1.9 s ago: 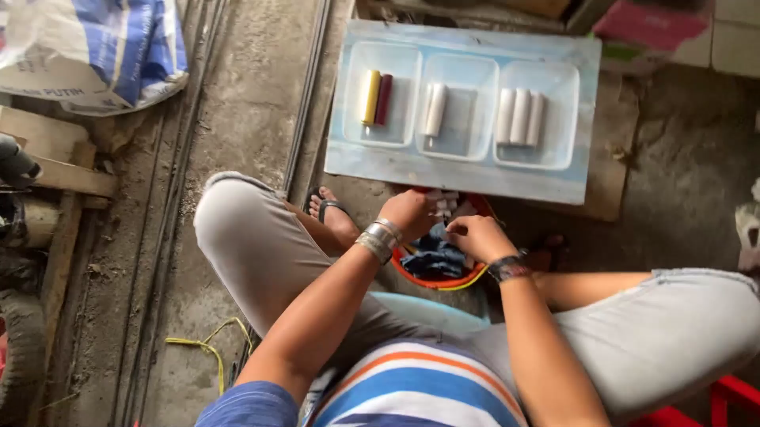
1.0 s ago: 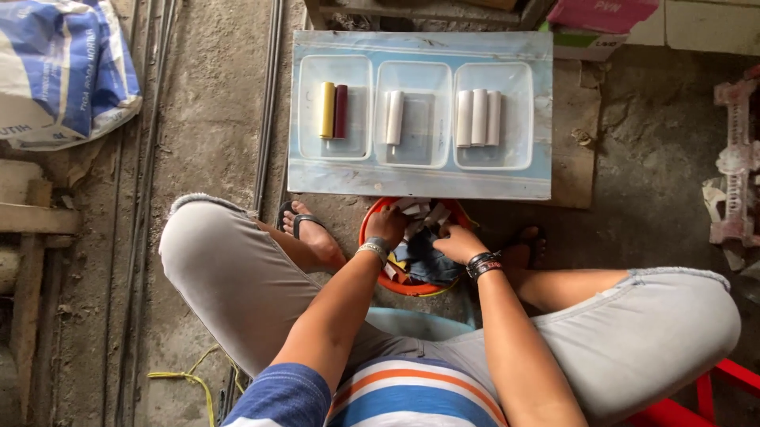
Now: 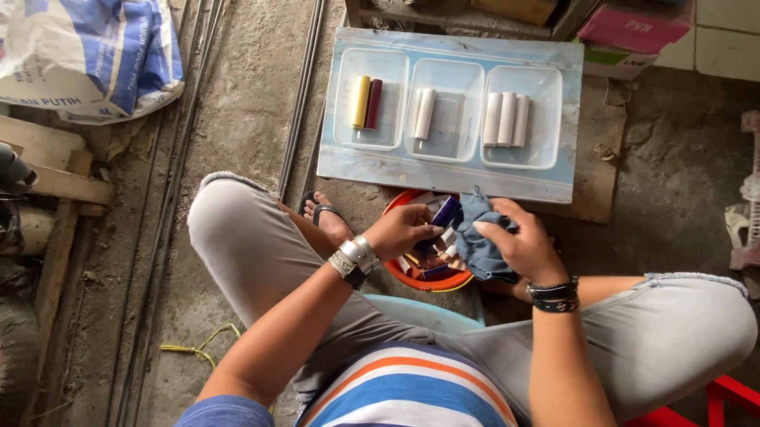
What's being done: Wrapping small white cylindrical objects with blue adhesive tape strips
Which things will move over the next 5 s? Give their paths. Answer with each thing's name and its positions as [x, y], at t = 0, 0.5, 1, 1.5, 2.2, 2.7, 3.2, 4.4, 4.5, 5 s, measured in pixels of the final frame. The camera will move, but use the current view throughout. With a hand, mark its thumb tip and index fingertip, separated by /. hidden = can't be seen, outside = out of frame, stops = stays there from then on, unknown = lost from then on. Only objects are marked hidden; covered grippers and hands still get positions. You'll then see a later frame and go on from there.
blue-gray cloth rag: [479, 237] [443, 223] [441, 222] [449, 221] [456, 221] [470, 221] [442, 222] [464, 222] [465, 222] [459, 226]
dark blue cylindrical piece: [442, 217] [440, 221] [437, 226] [435, 230] [438, 227] [446, 221] [427, 229] [443, 221] [444, 221] [437, 220]
right hand: [472, 224]/[479, 212] [432, 225]/[442, 212] [434, 217]/[446, 209] [442, 210]/[454, 203] [451, 205]/[462, 202] [477, 198]/[481, 201] [441, 231]/[441, 214] [461, 203]/[473, 196] [463, 203]/[476, 198] [452, 212]/[464, 205]

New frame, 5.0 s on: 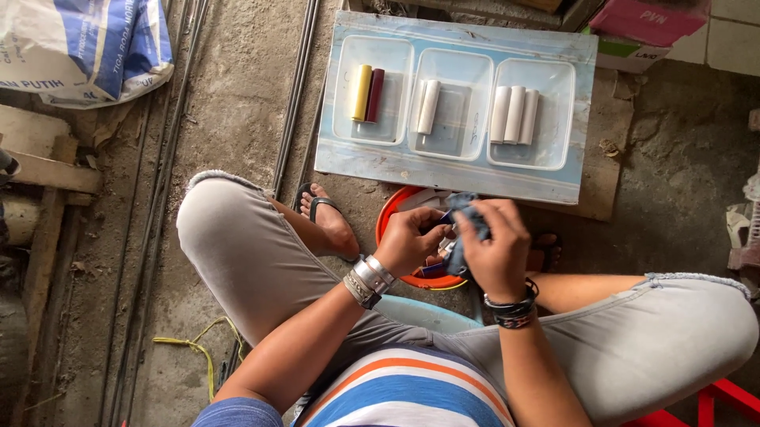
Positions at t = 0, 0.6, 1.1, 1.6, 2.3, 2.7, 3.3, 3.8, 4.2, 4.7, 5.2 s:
blue-gray cloth rag: [465, 229] [459, 223] [464, 225] [469, 232] [461, 251] [458, 244] [463, 237] [443, 221] [444, 224] [449, 224] [451, 225]
dark blue cylindrical piece: [442, 221] [437, 224] [440, 224] [442, 225] [428, 194] [420, 188] [455, 195] [454, 199] [455, 199] [440, 213] [436, 218]
left hand: [448, 231]/[450, 221] [445, 229]/[444, 225] [443, 230]/[443, 224] [445, 236]/[445, 230] [434, 207]/[432, 204] [426, 195]/[429, 189] [461, 224]/[463, 216] [435, 237]/[452, 224] [434, 234]/[447, 233] [442, 226]/[446, 233] [443, 222]/[446, 231]
right hand: [458, 215]/[471, 208] [456, 218]/[462, 206] [460, 213]/[468, 203] [468, 212]/[477, 207] [453, 223]/[457, 222] [449, 221]/[459, 218] [470, 210]/[469, 217] [445, 232]/[434, 213] [448, 232]/[434, 208] [459, 227]/[443, 202] [467, 224]/[451, 200]

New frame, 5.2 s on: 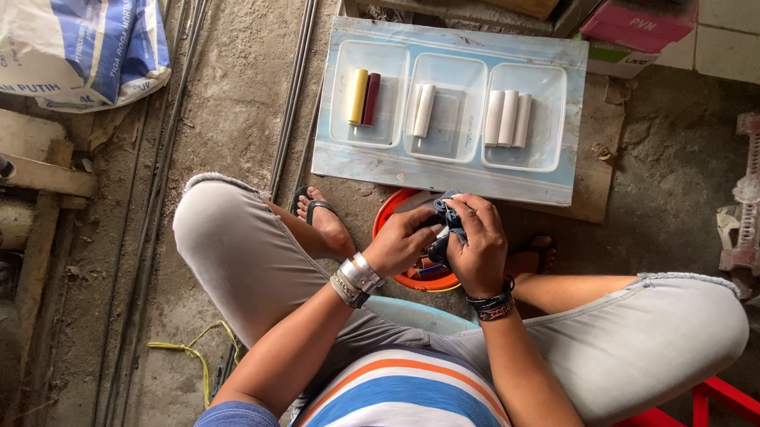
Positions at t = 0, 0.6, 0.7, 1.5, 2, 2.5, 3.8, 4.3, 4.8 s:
blue-gray cloth rag: [446, 225] [457, 223] [458, 223] [445, 225] [447, 224] [458, 223] [450, 224] [457, 226] [470, 221]
right hand: [462, 224]/[447, 201] [465, 211]/[463, 198] [465, 208]/[464, 198] [444, 232]/[440, 214] [450, 228]/[445, 205] [462, 217]/[459, 201] [452, 226]/[449, 209] [461, 221]/[459, 205] [471, 207]/[474, 197]

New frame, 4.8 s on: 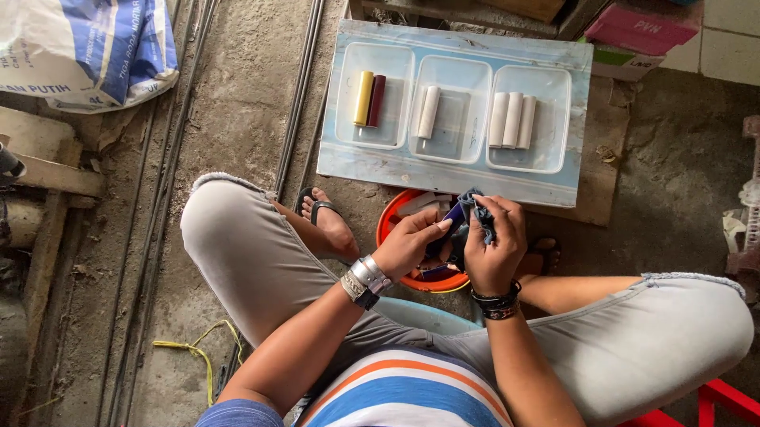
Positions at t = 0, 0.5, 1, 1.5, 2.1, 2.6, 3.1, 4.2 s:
blue-gray cloth rag: [474, 222] [477, 226] [452, 223] [461, 221] [458, 225] [465, 222] [445, 224] [439, 229]
dark blue cylindrical piece: [449, 222] [447, 214] [437, 223] [444, 217] [446, 223] [447, 217] [432, 211] [424, 210]
left hand: [450, 222]/[451, 236] [445, 218]/[451, 228] [447, 222]/[449, 231] [448, 224]/[450, 230] [447, 233]/[445, 235] [449, 229]/[446, 224] [431, 199]/[440, 214] [417, 204]/[420, 210]
right hand: [475, 208]/[478, 198] [486, 210]/[488, 195] [460, 223]/[450, 201] [460, 209]/[459, 195] [454, 211]/[452, 201] [474, 204]/[471, 195] [444, 217]/[443, 202] [446, 243]/[432, 232]

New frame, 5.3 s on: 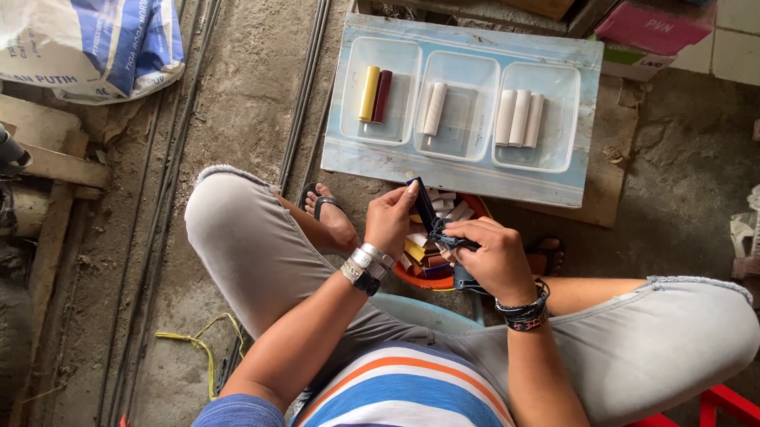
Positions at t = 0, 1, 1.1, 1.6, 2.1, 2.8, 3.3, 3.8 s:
blue-gray cloth rag: [454, 243] [440, 208] [440, 209] [435, 215] [433, 222] [437, 229] [440, 237] [441, 236]
left hand: [416, 184]/[424, 190] [424, 201]/[427, 205] [425, 200]/[430, 207] [426, 198]/[429, 206] [420, 191]/[423, 198] [415, 187]/[421, 195] [416, 187]/[422, 194] [428, 199]/[427, 206]
right hand: [454, 245]/[441, 235] [430, 229]/[431, 208] [435, 230]/[432, 212] [434, 235]/[427, 219] [433, 238]/[425, 219] [437, 242]/[428, 222] [439, 241]/[431, 220] [440, 239]/[433, 217]

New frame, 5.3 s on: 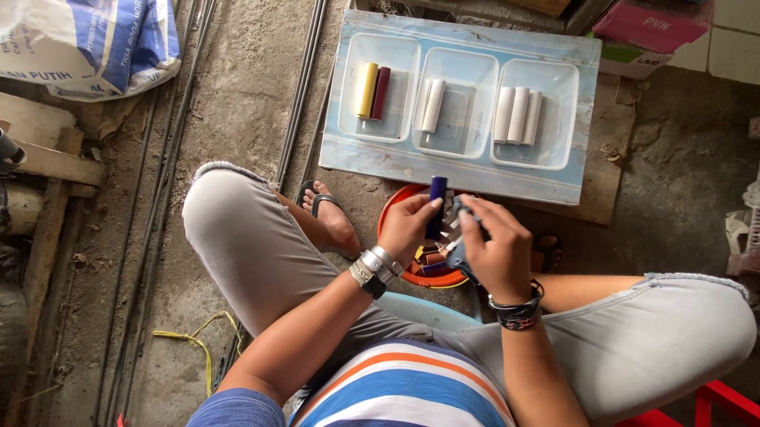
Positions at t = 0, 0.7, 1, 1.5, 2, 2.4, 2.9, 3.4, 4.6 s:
blue-gray cloth rag: [464, 237] [452, 224] [456, 227] [472, 228] [451, 216] [457, 216] [469, 220] [451, 216] [473, 224]
dark blue cylindrical piece: [436, 204] [452, 201] [454, 202] [454, 211] [447, 208] [448, 217] [454, 215] [445, 210] [454, 211]
left hand: [444, 200]/[447, 201] [452, 227]/[459, 207] [453, 227]/[459, 208] [452, 227]/[458, 209] [444, 226]/[450, 216] [449, 232]/[454, 219] [446, 231]/[451, 217] [444, 220]/[451, 211] [454, 230]/[457, 220]
right hand: [463, 213]/[457, 199] [454, 215]/[450, 206] [457, 213]/[455, 204] [472, 203]/[472, 194] [446, 220]/[443, 210] [458, 212]/[455, 203] [466, 205]/[465, 197] [446, 216]/[446, 207] [477, 200]/[479, 192]

